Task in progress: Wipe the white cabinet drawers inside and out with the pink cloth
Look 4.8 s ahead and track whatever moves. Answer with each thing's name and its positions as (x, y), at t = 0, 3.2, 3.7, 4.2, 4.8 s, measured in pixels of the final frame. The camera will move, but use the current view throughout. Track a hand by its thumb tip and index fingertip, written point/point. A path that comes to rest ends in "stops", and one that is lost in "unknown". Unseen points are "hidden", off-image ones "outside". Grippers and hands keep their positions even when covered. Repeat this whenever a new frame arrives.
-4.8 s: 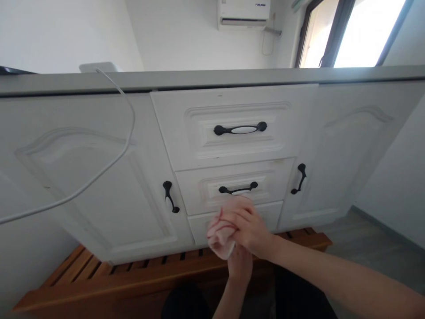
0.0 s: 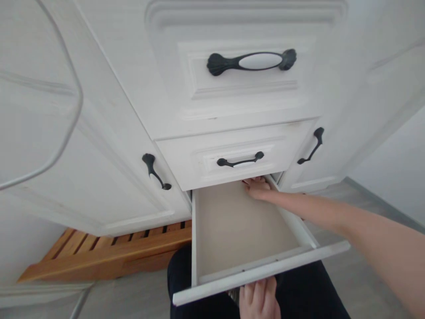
pink cloth: (251, 183) hidden hidden (235, 229) (162, 303)
white drawer with black handle: (249, 246) hidden hidden (252, 247) (241, 238)

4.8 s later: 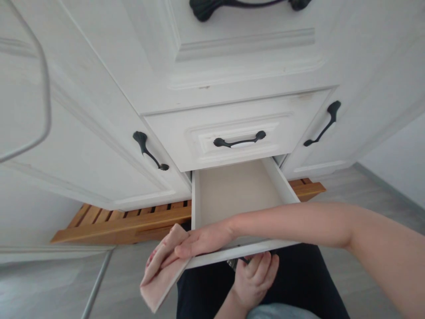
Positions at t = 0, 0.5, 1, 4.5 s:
pink cloth: (161, 268) hidden hidden (307, 181)
white drawer with black handle: (239, 217) (243, 221) (246, 225) (234, 182)

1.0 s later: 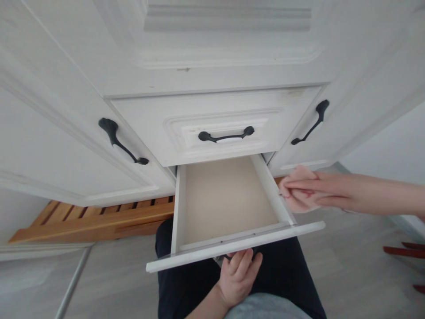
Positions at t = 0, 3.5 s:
white drawer with black handle: (231, 222) (222, 179)
left hand: (249, 264)/(261, 259) (230, 207)/(237, 197)

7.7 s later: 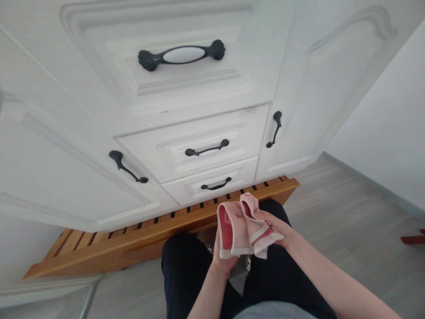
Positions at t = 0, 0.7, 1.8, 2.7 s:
pink cloth: (242, 228) (232, 221) (236, 227) (256, 213)
right hand: (252, 213)/(246, 212) (236, 219)/(234, 216) (235, 235)/(234, 228) (252, 214)/(248, 212)

